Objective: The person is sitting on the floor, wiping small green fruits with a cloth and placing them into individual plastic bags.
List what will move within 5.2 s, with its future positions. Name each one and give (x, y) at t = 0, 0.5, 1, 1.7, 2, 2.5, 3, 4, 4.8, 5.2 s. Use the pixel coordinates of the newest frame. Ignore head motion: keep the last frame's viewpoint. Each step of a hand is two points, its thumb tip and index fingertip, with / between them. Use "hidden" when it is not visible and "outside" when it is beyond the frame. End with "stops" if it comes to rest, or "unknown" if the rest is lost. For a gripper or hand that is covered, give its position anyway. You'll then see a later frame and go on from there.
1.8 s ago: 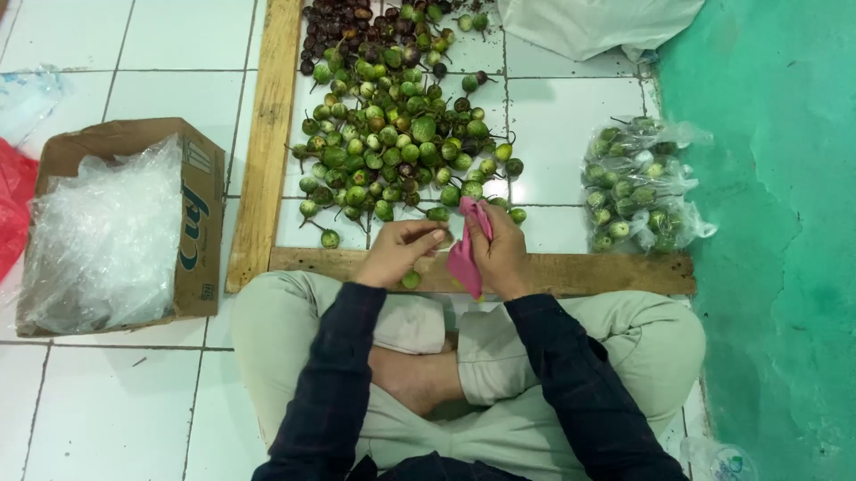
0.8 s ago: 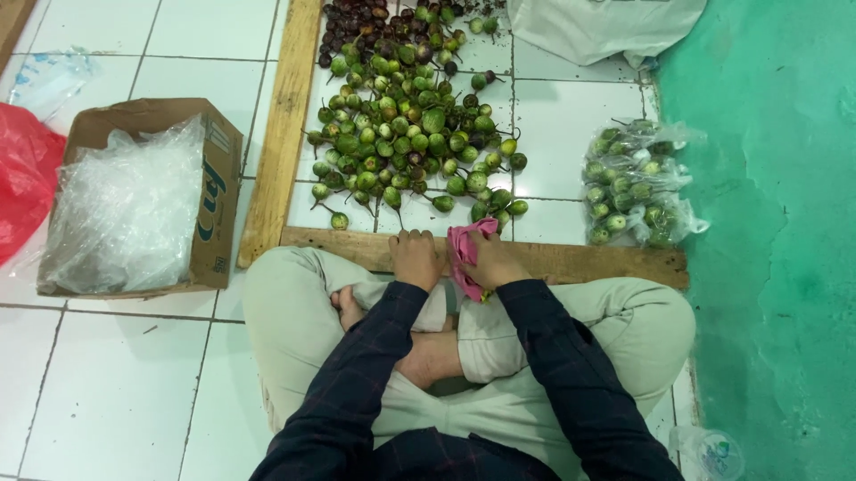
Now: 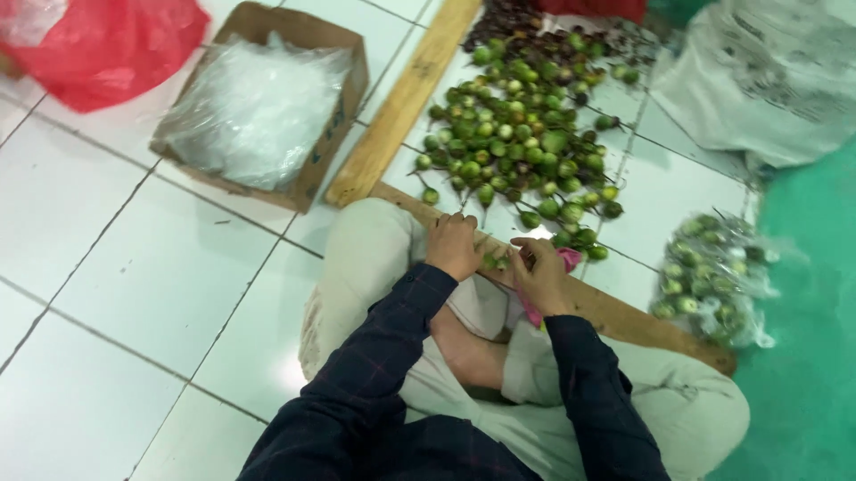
small clear plastic bag: hidden hidden hidden (348, 121) (449, 156) (548, 164) (578, 178) (558, 193) (545, 199) (541, 214)
left hand: (482, 242)/(472, 232) (348, 167)/(343, 156) (291, 140)/(283, 126) (304, 142)/(307, 125) (398, 174)/(403, 175) (506, 187)/(509, 168) (540, 221)/(550, 202) (528, 222)/(531, 227) (532, 213)/(528, 214) (526, 209)/(537, 192)
right hand: (511, 250)/(513, 244) (373, 193)/(370, 186) (276, 123)/(288, 116) (363, 79)/(360, 85) (514, 102)/(507, 106) (519, 226)/(528, 198) (564, 213)/(557, 200) (557, 207)/(555, 202) (553, 220)/(556, 208) (556, 226)/(568, 205)

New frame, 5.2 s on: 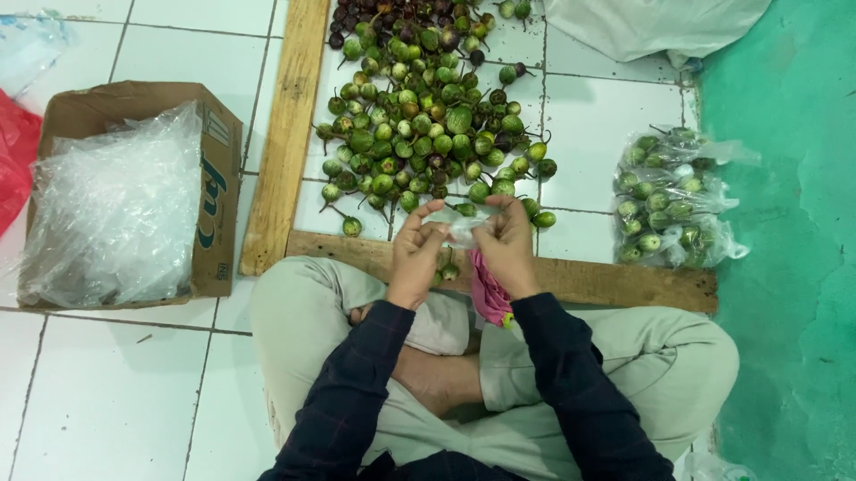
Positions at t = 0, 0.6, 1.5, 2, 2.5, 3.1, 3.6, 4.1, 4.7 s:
small clear plastic bag: (460, 224) (452, 219) (429, 216) (450, 221) (442, 224) (436, 221) (448, 224) (457, 230) (439, 221)
small green-white round fruit: hidden hidden (457, 261) (461, 232) hidden hidden hidden hidden hidden
small green round fruit: (449, 271) (449, 271) (449, 271) (449, 271) (449, 271) (432, 279) (464, 226) hidden hidden
left hand: (442, 227)/(447, 204) (446, 235)/(444, 228) (407, 220)/(408, 215) (443, 232)/(440, 232) (416, 218)/(418, 222) (413, 219)/(415, 223) (431, 226)/(429, 229) (447, 239)/(446, 241) (415, 221)/(418, 224)
right hand: (481, 230)/(486, 202) (481, 232)/(482, 207) (456, 270)/(451, 250) (457, 234)/(456, 224) (471, 224)/(465, 225) (434, 290)/(430, 269) (470, 230)/(458, 218) (467, 233)/(473, 235) (413, 294)/(402, 267)

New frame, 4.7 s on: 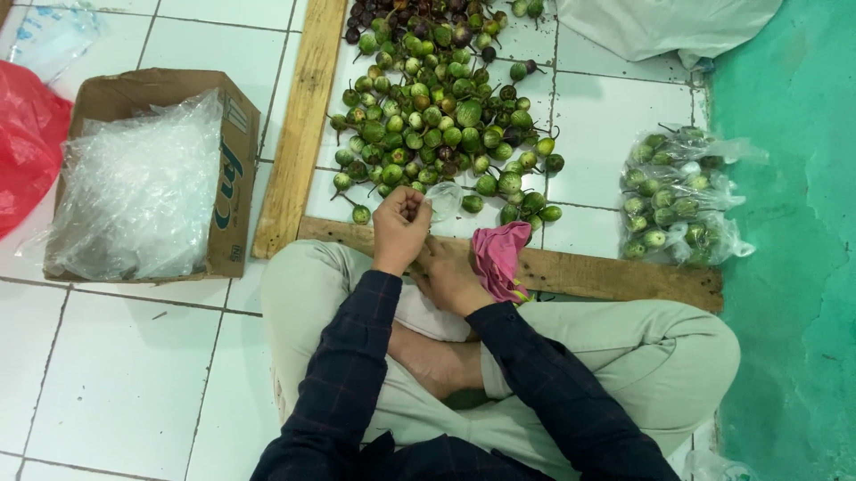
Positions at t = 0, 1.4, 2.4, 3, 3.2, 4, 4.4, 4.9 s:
small clear plastic bag: (444, 203) (445, 220) (458, 229) (458, 225) (455, 232) (458, 238) (458, 234) (458, 230)
left hand: (421, 201)/(424, 205) (436, 209)/(440, 214) (453, 233)/(453, 222) (446, 232)/(447, 223) (442, 232)/(442, 222) (441, 224)/(443, 216) (444, 220)/(449, 214) (478, 254)/(482, 211)
right hand: (417, 276)/(408, 249) (451, 213)/(446, 202) (466, 227)/(465, 213) (466, 233)/(464, 213) (475, 224)/(470, 210) (477, 225)/(465, 210) (469, 236)/(461, 203) (471, 213)/(456, 201)

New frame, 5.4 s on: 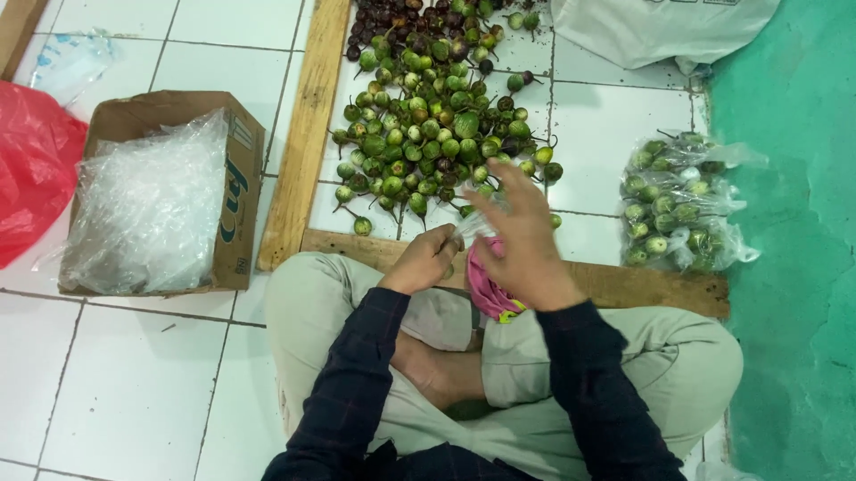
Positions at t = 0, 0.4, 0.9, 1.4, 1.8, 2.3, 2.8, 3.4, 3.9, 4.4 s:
pink cloth with yellow trim: (492, 285) (492, 285) (492, 285) (492, 285) (492, 285) (492, 285) (492, 285) (492, 285) (480, 280) (471, 257)
small clear plastic bag: (468, 232) (457, 231) (466, 272) (464, 221) (577, 200) (711, 161) (684, 195) (693, 155) (714, 168) (714, 168)
left hand: (456, 240)/(460, 251) (448, 239)/(448, 230) (447, 234)/(453, 236) (466, 228)/(457, 207) (578, 211)/(570, 187) (708, 161)/(703, 121) (692, 204)/(694, 173) (543, 230)/(547, 216) (453, 281)/(444, 268) (448, 245)/(455, 244)
right hand: (481, 232)/(462, 195) (473, 222)/(466, 222) (458, 236)/(452, 230) (476, 234)/(469, 219) (598, 173)/(596, 170) (751, 147)/(748, 152) (703, 215)/(695, 223) (698, 162)/(712, 164) (465, 283)/(485, 277) (480, 251)/(478, 245)

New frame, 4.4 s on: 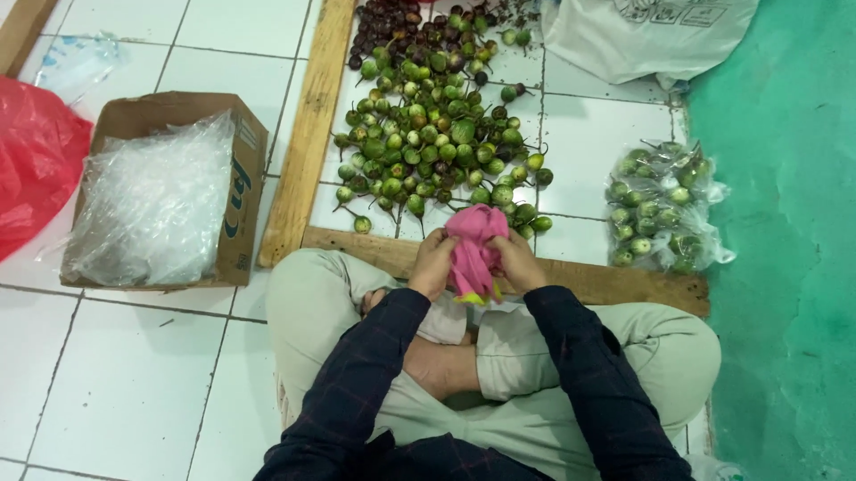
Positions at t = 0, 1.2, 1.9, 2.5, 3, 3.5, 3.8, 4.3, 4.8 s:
pink cloth with yellow trim: (475, 250) (471, 246) (476, 237) (473, 239) (494, 213) (492, 214) (500, 210) (516, 208) (504, 213)
pale green round fruit: (346, 171) (346, 171) (346, 171) (341, 169) (440, 198) (482, 228) (479, 212) stops
left hand: (456, 237)/(461, 237) (461, 225)/(462, 226) (350, 184)/(344, 183) (344, 166)/(335, 166) (450, 208)/(433, 189) (485, 241)/(487, 222) (478, 221)/(486, 199) (477, 217)/(471, 198) (481, 216)/(478, 205)
right hand: (485, 242)/(482, 238) (481, 231)/(474, 234) (479, 222)/(478, 229) (475, 222)/(473, 229) (520, 210)/(509, 211) (487, 221)/(487, 209) (495, 200)/(494, 207) (522, 204)/(519, 192) (491, 217)/(490, 206)

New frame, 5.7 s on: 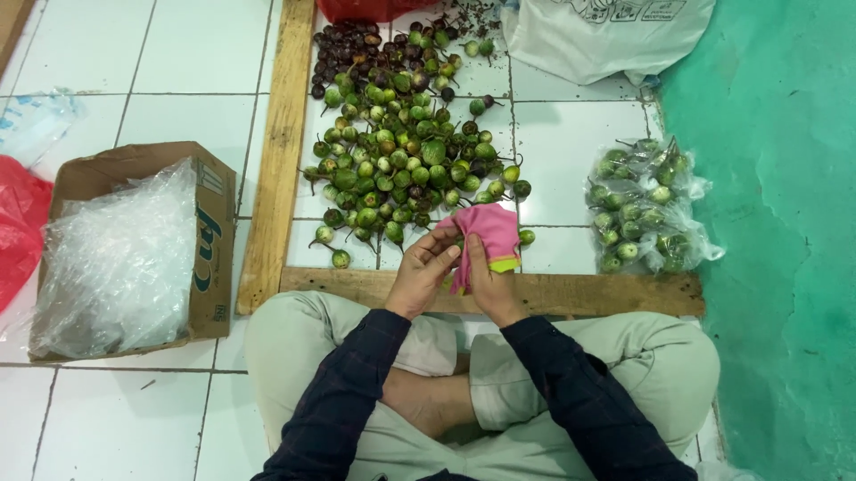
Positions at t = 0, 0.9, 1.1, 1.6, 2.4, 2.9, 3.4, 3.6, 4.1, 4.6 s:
left hand: (456, 247)/(458, 231) (456, 243)/(458, 232) (445, 238)/(451, 229) (454, 244)/(452, 246) (454, 244)/(461, 233) (442, 234)/(452, 238) (456, 240)/(453, 223) (466, 246)/(458, 224) (464, 247)/(465, 233) (450, 244)/(459, 231)
right hand: (468, 236)/(466, 228) (471, 241)/(470, 234) (478, 238)/(473, 232) (460, 241)/(464, 232) (479, 240)/(476, 232) (481, 233)/(472, 230) (475, 240)/(471, 237) (455, 235)/(477, 241) (482, 244)/(483, 230) (474, 238)/(477, 228)

